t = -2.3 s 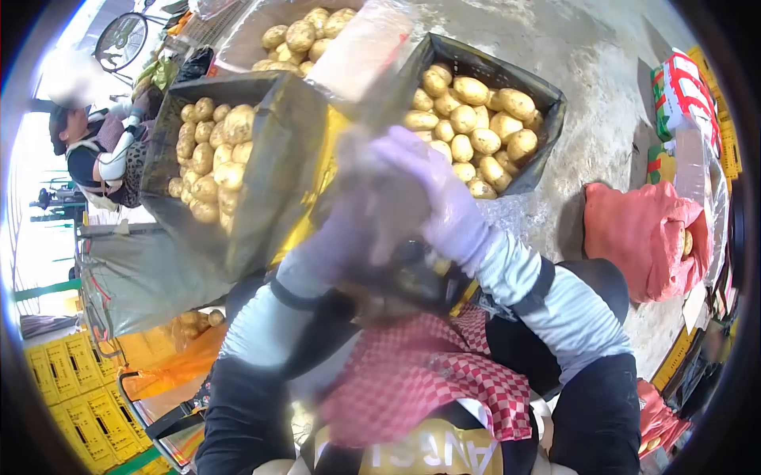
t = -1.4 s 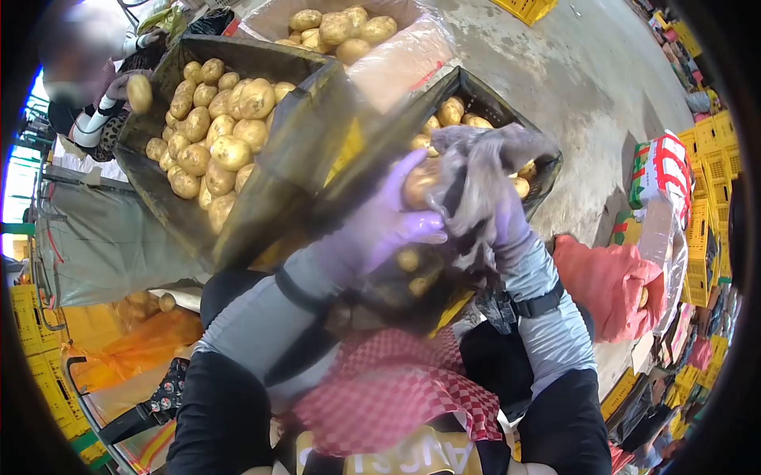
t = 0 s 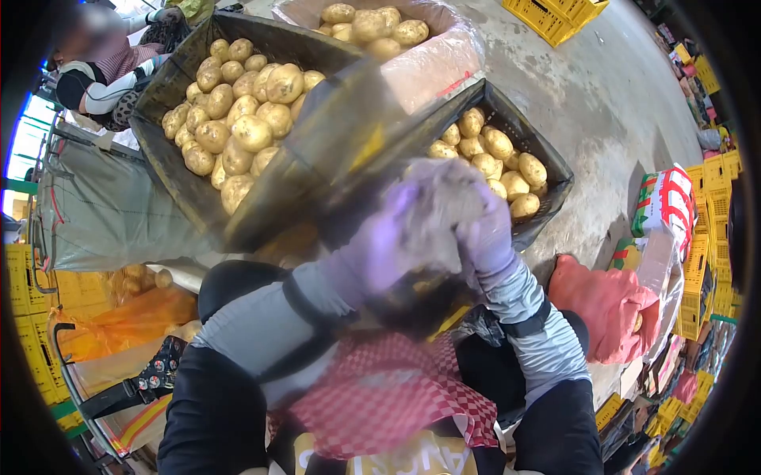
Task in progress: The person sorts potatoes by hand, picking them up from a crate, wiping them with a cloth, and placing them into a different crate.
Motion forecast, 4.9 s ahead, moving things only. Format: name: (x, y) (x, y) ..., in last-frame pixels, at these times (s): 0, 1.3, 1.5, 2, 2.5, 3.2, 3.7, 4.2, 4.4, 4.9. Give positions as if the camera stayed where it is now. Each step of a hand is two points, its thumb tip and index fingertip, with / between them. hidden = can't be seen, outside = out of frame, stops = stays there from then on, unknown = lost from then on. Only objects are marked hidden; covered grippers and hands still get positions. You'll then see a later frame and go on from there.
grey wiping cloth: (438, 214) (450, 286) hidden hidden hidden hidden hidden hidden hidden hidden
large round potato: (251, 132) (251, 132) (251, 132) (251, 132) (251, 132) hidden hidden (218, 123) (224, 124) hidden
left hand: (426, 202)/(445, 179) (397, 315)/(414, 283) (382, 300)/(388, 290) (354, 266)/(360, 255) (351, 276)/(359, 269) (360, 281)/(369, 267) (366, 279)/(374, 266) (351, 275)/(358, 256) (358, 278)/(366, 265) (346, 280)/(357, 259)
right hand: (450, 217)/(445, 173) (590, 185)/(600, 150) (280, 111)/(254, 90) (276, 126)/(276, 115) (259, 87)/(259, 78) (251, 127)/(244, 121) (211, 160)/(196, 149) (237, 122)/(212, 112) (237, 125)/(223, 113) (224, 70)/(218, 42)

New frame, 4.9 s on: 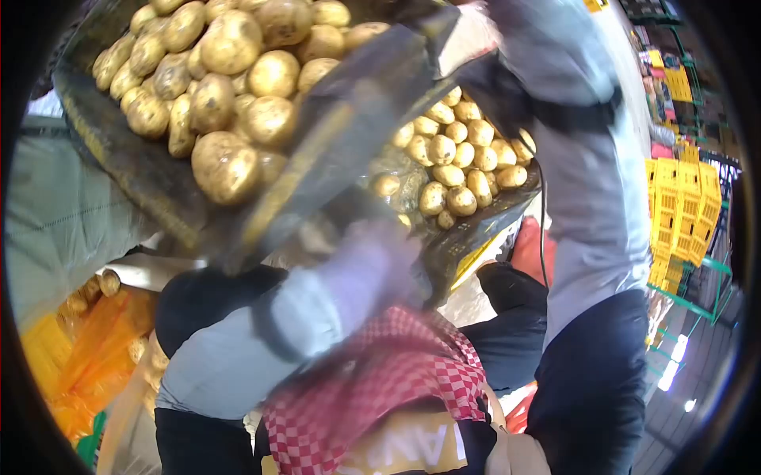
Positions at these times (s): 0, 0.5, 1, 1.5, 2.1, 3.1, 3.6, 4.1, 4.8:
round yellow potato: hidden hidden (418, 194) (406, 232) (328, 446) hidden hidden hidden hidden
small yellow potato: hidden hidden hidden (430, 176) (249, 468) hidden hidden hidden hidden
left hand: (404, 278)/(406, 249) (421, 270)/(426, 236) (425, 174)/(422, 165) (411, 192)/(417, 192) outside/(277, 366) unknown
right hand: outside (392, 191)/(383, 179) (405, 190)/(415, 186) (420, 193)/(429, 160) (518, 270)/(518, 225) (515, 272)/(511, 246) (492, 227)/(486, 219) (420, 243)/(420, 238) (416, 241)/(419, 232)

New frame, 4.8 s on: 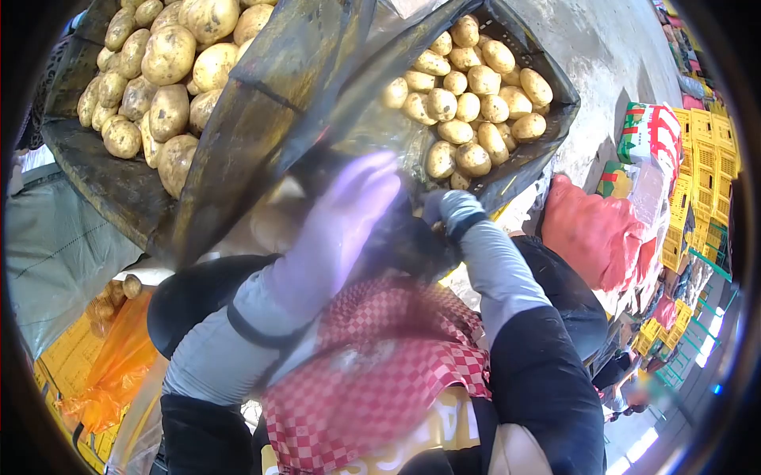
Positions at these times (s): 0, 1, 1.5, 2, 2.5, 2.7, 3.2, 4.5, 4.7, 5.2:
yellow potato: hidden (382, 172) (242, 94) hidden hidden hidden hidden hidden hidden hidden
oval yellow potato: hidden hidden hidden hidden hidden (449, 127) (388, 162) (89, 49) stops
left hand: (382, 189)/(391, 159) (356, 150)/(410, 154) (152, 133)/(275, 62) (368, 135)/(392, 135) (377, 181)/(389, 156) (380, 174)/(386, 163) (401, 159)/(451, 179) (354, 148)/(367, 110) (392, 214)/(401, 167) (400, 177)/(395, 162)
right hand: (421, 210)/(426, 199) (436, 192)/(453, 136) (413, 178)/(411, 148) (472, 149)/(473, 143) (456, 151)/(474, 136) (438, 148)/(469, 109) (468, 140)/(461, 119) (426, 161)/(413, 154) (406, 178)/(400, 168) (471, 79)/(491, 67)

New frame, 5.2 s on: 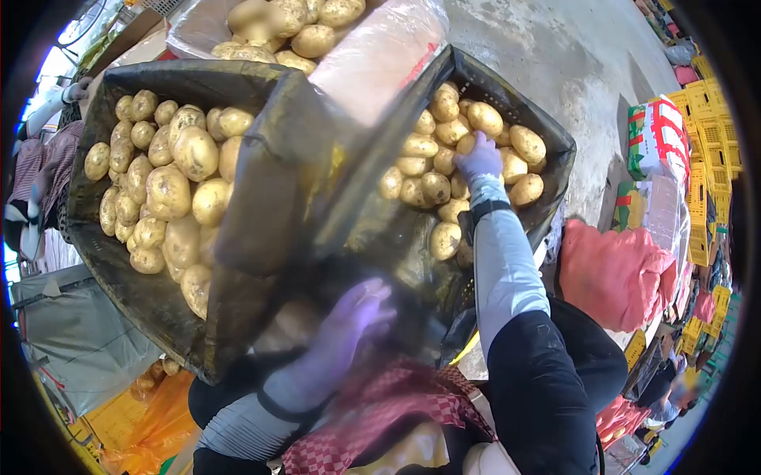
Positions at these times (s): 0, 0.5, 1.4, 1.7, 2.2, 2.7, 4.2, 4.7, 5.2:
round yellow potato: (468, 146) (351, 274) (368, 390) (365, 405) hidden hidden hidden hidden hidden
large tan potato: hidden (475, 186) (393, 337) (387, 338) (127, 245) hidden hidden hidden hidden
large yellow potato: hidden hidden hidden hidden hidden hidden (363, 166) (155, 269) (155, 269)
speckled tan potato: hidden hidden hidden hidden hidden hidden (375, 325) (284, 286) (218, 121)
left hand: (377, 308)/(379, 284) (337, 276)/(356, 260) (372, 358)/(402, 306) (374, 384)/(368, 307) (119, 258)/(139, 222) (361, 312)/(384, 285) (323, 312)/(358, 310) (186, 338)/(207, 311) (284, 323)/(327, 290)
right hand: (458, 157)/(477, 136) (451, 191)/(455, 166) (404, 396)/(408, 283) (400, 311)/(407, 269) (399, 283)/(391, 271) (480, 193)/(487, 159) (304, 233)/(294, 159) (259, 348)/(213, 277) (196, 169)/(176, 151)

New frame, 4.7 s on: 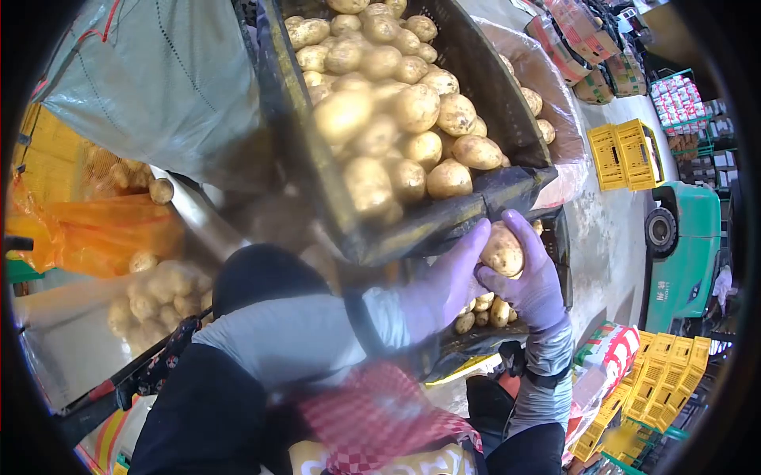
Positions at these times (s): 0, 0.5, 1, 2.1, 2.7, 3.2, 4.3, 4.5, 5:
speckled tan potato: (501, 251) (493, 128) (492, 134) stops
large long potato: hidden hidden hidden (510, 300) (507, 309) (416, 185) (395, 196) stops
left hand: (486, 225)/(513, 229) (494, 268)/(493, 271) (496, 282)/(497, 288) (492, 290)/(488, 283) (508, 308)/(504, 289) (495, 286)/(490, 294) (479, 277)/(479, 280) (483, 279)/(482, 282) (483, 286)/(479, 285)
right hand: (485, 270)/(511, 215) (495, 145)/(493, 121) (447, 185)/(440, 163) (504, 297)/(513, 298) (508, 338)/(524, 288) (443, 190)/(425, 155) (557, 224)/(554, 216) (469, 306)/(473, 308) (468, 289)/(466, 289)

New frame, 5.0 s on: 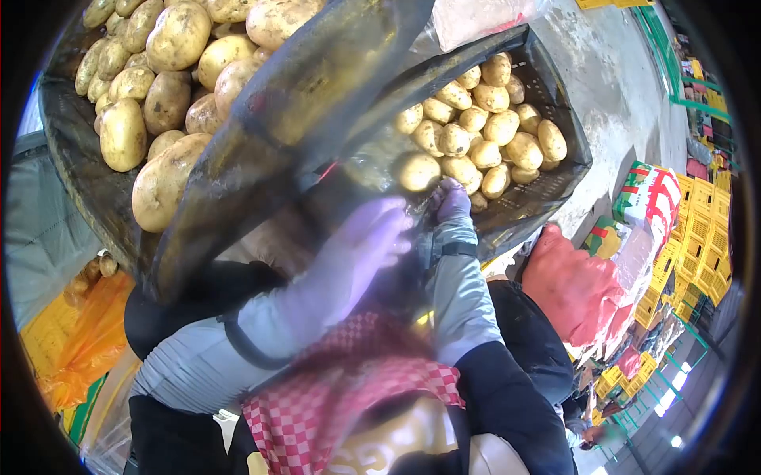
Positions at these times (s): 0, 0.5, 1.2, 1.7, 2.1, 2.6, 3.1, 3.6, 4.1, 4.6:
large blotchy potato: hidden hidden (434, 225) (433, 251) (441, 192) (175, 92) stops
large oval potato: hidden hidden hidden hidden hidden hidden (447, 182) (450, 177) (391, 235) (167, 264)
left hand: (386, 218)/(398, 205) (351, 201)/(366, 184) (405, 223)/(427, 207) (434, 298)/(434, 216) (354, 212)/(353, 173) (366, 222)/(376, 202) (376, 233)/(388, 211) (393, 231)/(395, 196) (395, 228)/(381, 178) (322, 208)/(345, 190)
right hand: (437, 176)/(437, 175) (404, 157)/(404, 127) (432, 288)/(464, 175) (448, 254)/(467, 210) (482, 229)/(465, 156) (190, 102)/(164, 101) (437, 196)/(455, 177) (475, 174)/(453, 165) (368, 277)/(413, 198) (179, 347)/(193, 99)

